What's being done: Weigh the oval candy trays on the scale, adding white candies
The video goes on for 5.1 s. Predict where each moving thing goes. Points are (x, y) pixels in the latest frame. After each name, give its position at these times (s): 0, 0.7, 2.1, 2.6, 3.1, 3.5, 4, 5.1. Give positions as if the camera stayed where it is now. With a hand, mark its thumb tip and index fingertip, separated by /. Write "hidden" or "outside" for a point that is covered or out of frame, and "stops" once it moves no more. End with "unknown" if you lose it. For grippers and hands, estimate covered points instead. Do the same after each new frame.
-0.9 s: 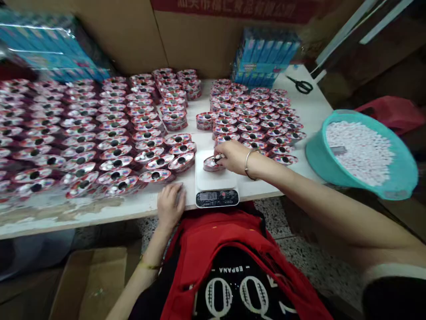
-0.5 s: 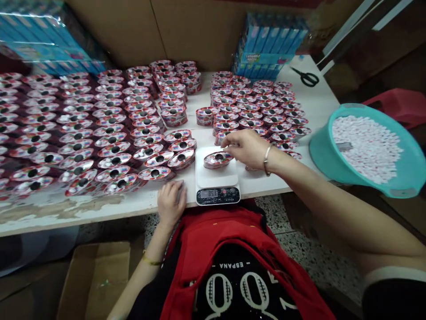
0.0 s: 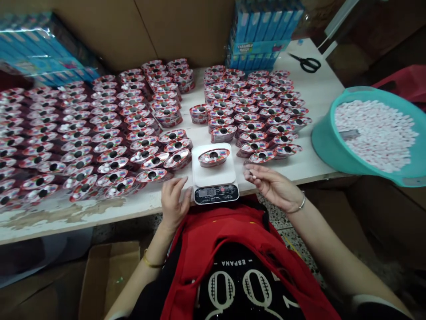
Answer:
oval red and pink candy tray: (214, 157) (214, 157) (198, 101) stops
oval red and pink candy tray: hidden hidden (177, 73) (199, 122) (210, 158) stops
handful of white candies: (252, 176) (243, 184) hidden (258, 183) (255, 165) hidden hidden hidden
left hand: (189, 188)/(187, 177) (210, 159)/(206, 157) (187, 77)/(184, 71) (200, 118)/(197, 108) (199, 167)/(198, 153) (179, 188)/(179, 183) stops
right hand: (250, 173)/(248, 167) (241, 176)/(236, 176) unknown

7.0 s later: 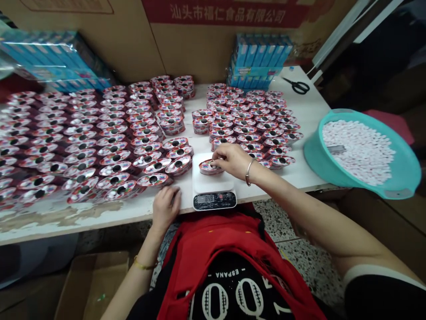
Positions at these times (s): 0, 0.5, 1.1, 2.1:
oval red and pink candy tray: (210, 166) (210, 166) (215, 164) (191, 109)
handful of white candies: (229, 159) (231, 161) (244, 158) hidden
left hand: (180, 193)/(180, 191) (181, 193)/(181, 190) (215, 177)/(213, 159) (184, 84)/(184, 84)
right hand: (211, 161)/(214, 164) (230, 156)/(230, 158) (247, 156)/(241, 156) unknown

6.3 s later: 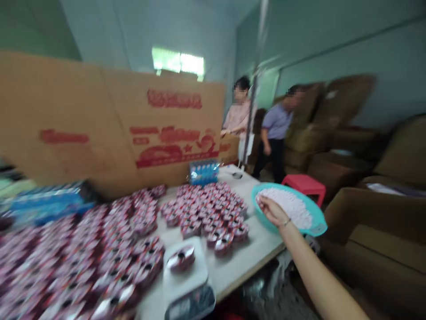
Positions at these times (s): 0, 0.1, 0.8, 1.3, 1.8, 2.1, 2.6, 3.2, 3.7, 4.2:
left hand: (145, 298)/(146, 290) (140, 316)/(141, 312) outside outside outside outside outside outside outside (176, 285)/(170, 259)
right hand: (256, 195)/(258, 197) (233, 205)/(236, 204) (182, 253)/(180, 256) (187, 258)/(183, 257) (183, 241)/(184, 244) (183, 257)/(186, 255) (184, 247)/(181, 253) (196, 227)/(198, 229) (194, 242)/(197, 245) (219, 237)/(217, 239)

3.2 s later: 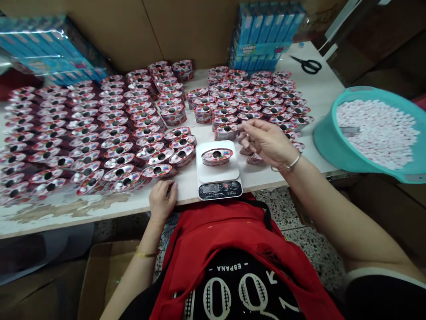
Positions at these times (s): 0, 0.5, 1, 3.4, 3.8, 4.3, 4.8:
left hand: (176, 184)/(175, 184) (175, 184)/(175, 184) (205, 173)/(199, 152) (190, 167)/(191, 155) (186, 185)/(186, 180) stops
right hand: (239, 126)/(241, 129) (232, 144)/(235, 148) (271, 147)/(265, 149) unknown

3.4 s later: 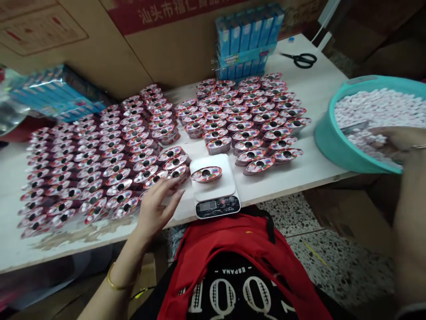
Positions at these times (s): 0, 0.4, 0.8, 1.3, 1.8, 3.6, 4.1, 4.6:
oval red and pink candy tray: (206, 174) (206, 174) (206, 174) (206, 174) (206, 174) (191, 105) (180, 90) hidden
handful of white candies: hidden hidden hidden hidden (234, 166) (261, 198) stops
left hand: (182, 192)/(182, 180) (184, 205)/(184, 199) (184, 206)/(185, 201) (184, 206)/(185, 200) (184, 207)/(186, 201) (191, 112)/(190, 98) (182, 95)/(185, 90) (162, 136)/(161, 135)

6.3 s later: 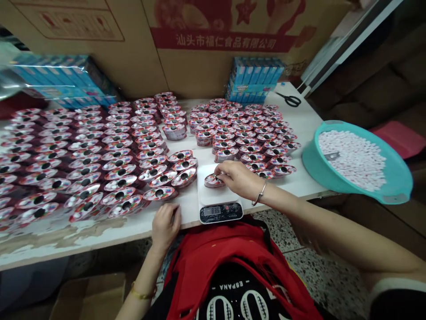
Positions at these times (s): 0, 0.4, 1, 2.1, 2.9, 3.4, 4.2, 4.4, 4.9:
oval red and pink candy tray: (215, 180) (215, 180) (215, 180) (215, 180) (215, 180) (200, 105) hidden hidden hidden
oval red and pink candy tray: hidden hidden hidden hidden hidden hidden (172, 126) (180, 130) (221, 176)
handful of white candies: (247, 174) (246, 172) (243, 168) (245, 175) (249, 176) (283, 196) (268, 191) (262, 190) (259, 191)
left hand: (179, 210)/(180, 209) (179, 211)/(180, 208) (180, 210)/(180, 208) (180, 210)/(181, 207) (188, 209)/(186, 199) (198, 111)/(200, 99) (176, 128)/(174, 128) (184, 134)/(182, 136) (223, 182)/(220, 168)
right hand: (220, 175)/(216, 178) (221, 176)/(214, 176) (228, 170)/(233, 172) (238, 167)/(234, 163) (236, 162)/(233, 171) (280, 180)/(268, 185) unknown

